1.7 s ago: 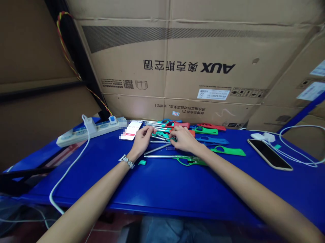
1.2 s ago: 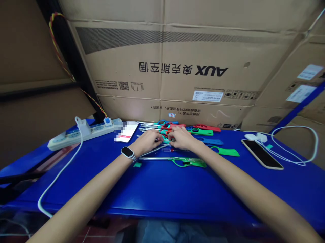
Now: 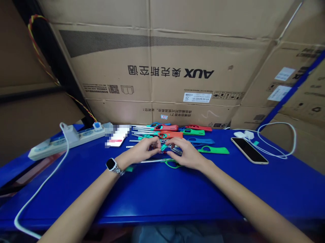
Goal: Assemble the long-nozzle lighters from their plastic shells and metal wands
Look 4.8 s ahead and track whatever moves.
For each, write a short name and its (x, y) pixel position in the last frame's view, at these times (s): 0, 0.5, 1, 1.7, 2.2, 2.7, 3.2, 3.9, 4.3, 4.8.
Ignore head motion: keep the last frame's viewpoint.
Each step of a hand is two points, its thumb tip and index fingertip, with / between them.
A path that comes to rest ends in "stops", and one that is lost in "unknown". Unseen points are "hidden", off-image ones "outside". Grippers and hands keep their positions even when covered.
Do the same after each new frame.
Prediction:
small teal trigger piece: (164, 147) (171, 151) (173, 162) (174, 162) stops
left hand: (162, 150)/(160, 151) (172, 154)/(173, 153) (171, 160)/(173, 161) (170, 160)/(172, 162) (171, 160)/(172, 160) (172, 164)/(171, 163) (173, 165)/(169, 167) (172, 165)/(172, 164) (172, 165)/(174, 161) (169, 163)/(174, 160)
right hand: (169, 152)/(166, 147) (172, 154)/(173, 147) (183, 161)/(180, 157) (181, 161)/(179, 161) (181, 160)/(178, 156) (176, 163)/(175, 162) stops

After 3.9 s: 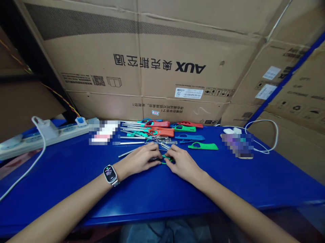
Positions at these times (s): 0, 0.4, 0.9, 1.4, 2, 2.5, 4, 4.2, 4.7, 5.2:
green plastic shell cover: (204, 146) (204, 146) (204, 146) (204, 146) (204, 146) (207, 145) (173, 149) (171, 150) (169, 155) (169, 157)
left hand: (160, 162)/(161, 160) (160, 162)/(163, 158) (158, 160)/(164, 157) (154, 158)/(162, 157) (150, 159)/(159, 155) (169, 148)/(170, 148) (162, 147)/(167, 142) (160, 148)/(165, 144) (164, 161)/(162, 154) (163, 161)/(162, 155)
right hand: (166, 159)/(166, 159) (167, 160)/(165, 155) (166, 160)/(166, 157) (166, 159)/(166, 157) (163, 160)/(164, 156) (190, 149)/(185, 146) (172, 156)/(170, 144) (174, 155)/(171, 148) (173, 160)/(168, 153) (173, 161)/(169, 154)

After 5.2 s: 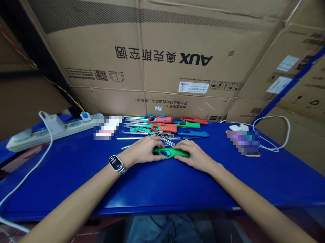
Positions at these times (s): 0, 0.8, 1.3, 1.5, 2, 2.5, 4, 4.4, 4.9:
left hand: (166, 156)/(164, 151) (167, 159)/(163, 150) (167, 158)/(164, 151) (168, 160)/(164, 150) (168, 158)/(166, 151) (167, 158)/(165, 151) (167, 157)/(165, 151) (165, 150)/(166, 149) (159, 156)/(160, 153)
right hand: (175, 157)/(172, 150) (175, 156)/(172, 150) (177, 157)/(173, 150) (178, 157)/(175, 150) (178, 157)/(174, 150) (178, 157)/(174, 150) (179, 159)/(178, 153) stops

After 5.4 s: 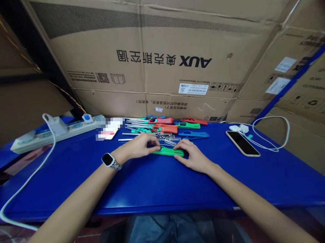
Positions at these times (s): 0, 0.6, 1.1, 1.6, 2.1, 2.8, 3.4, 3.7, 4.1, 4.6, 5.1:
green lighter body with metal wand: (162, 152) (155, 149) (155, 151) (155, 151) (155, 151) (155, 151) (155, 151) (155, 151) (155, 151) (158, 151) (151, 150)
green plastic shell cover: (169, 152) (160, 150) (160, 151) (160, 151) (160, 151) (160, 151) (160, 151) (160, 151) (160, 151) (169, 150) (161, 149)
purple-handled screwdriver: hidden hidden hidden (152, 142) (160, 126) (154, 134) (173, 130) (172, 130) (169, 133) (188, 126) (182, 130)
left hand: (160, 147)/(159, 147) (147, 137)/(147, 142) (139, 127)/(139, 132) (139, 132)/(139, 136) (151, 141)/(153, 140) (142, 135)/(142, 138) (154, 146)/(153, 143) (152, 144)/(152, 146) (152, 145)/(152, 148) (171, 150)/(168, 142) (166, 153)/(163, 149)
right hand: (175, 156)/(174, 152) (173, 154)/(172, 150) (166, 140)/(166, 141) (154, 145)/(156, 144) (157, 126)/(161, 125) (149, 138)/(152, 137) (168, 130)/(170, 130) (167, 132)/(169, 131) (164, 136)/(166, 136) (181, 127)/(185, 129) (177, 130)/(180, 131)

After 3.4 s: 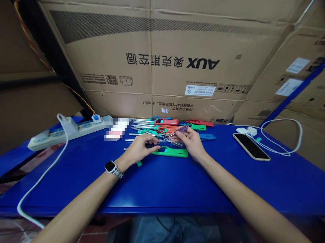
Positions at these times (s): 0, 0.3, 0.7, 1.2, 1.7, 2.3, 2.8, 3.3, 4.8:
green lighter body with metal wand: (162, 152) (162, 152) (162, 152) (165, 152) (158, 151) (156, 151) (156, 150) stops
green plastic shell cover: (171, 152) (171, 152) (171, 152) (177, 152) (168, 150) (165, 149) stops
purple-handled screwdriver: (180, 131) (179, 132) (176, 134) (195, 128) (189, 131) (177, 129) (175, 131) (176, 131) (178, 131)
left hand: (161, 147)/(159, 144) (158, 145)/(158, 147) (158, 146)/(158, 149) (178, 152)/(174, 144) (172, 154)/(169, 150) (169, 153)/(167, 149) (170, 153)/(167, 149) (174, 136)/(172, 132) (183, 126)/(180, 124)
right hand: (176, 132)/(177, 131) (174, 133)/(175, 133) (171, 137)/(173, 137) (188, 129)/(192, 131) (185, 132)/(187, 133) (172, 132)/(176, 133) (171, 134)/(172, 134) (171, 135)/(175, 136) (173, 134)/(178, 136)

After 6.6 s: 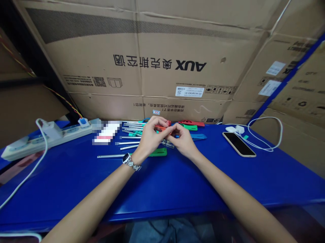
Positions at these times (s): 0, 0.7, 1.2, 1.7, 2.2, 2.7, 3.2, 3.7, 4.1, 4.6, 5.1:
green lighter body with metal wand: (149, 154) (149, 154) (147, 153) (146, 154) (147, 153) (148, 153) (148, 153) (145, 155) (138, 155) (145, 149) (157, 144)
green plastic shell cover: (156, 153) (156, 153) (156, 152) (156, 152) (156, 152) (157, 151) (158, 152) (154, 154) (142, 154) (149, 150) (163, 147)
purple-handled screwdriver: (170, 130) (170, 131) (170, 132) (166, 134) (167, 135) (177, 132) (180, 150) (183, 161) hidden hidden hidden
small teal collar cap: (130, 168) (130, 168) (130, 168) (130, 168) (130, 168) (130, 168) (130, 167) (130, 167) (129, 166) (123, 147) (130, 126)
left hand: (174, 128)/(168, 128) (171, 129)/(174, 130) (160, 154)/(161, 147) (162, 156)/(163, 150) (162, 156)/(163, 150) (162, 156)/(163, 150) (163, 156)/(164, 150) (149, 154)/(148, 152) (129, 168)/(135, 165) (123, 143)/(125, 142) (130, 121)/(130, 123)
right hand: (163, 135)/(170, 134) (166, 136)/(164, 133) (163, 134)/(167, 123) (164, 130)/(163, 131) (166, 128)/(165, 128) (173, 126)/(175, 128) (172, 145)/(174, 145) (172, 146)/(174, 143) (142, 160)/(143, 150) (150, 154)/(149, 145) (163, 150)/(164, 144)

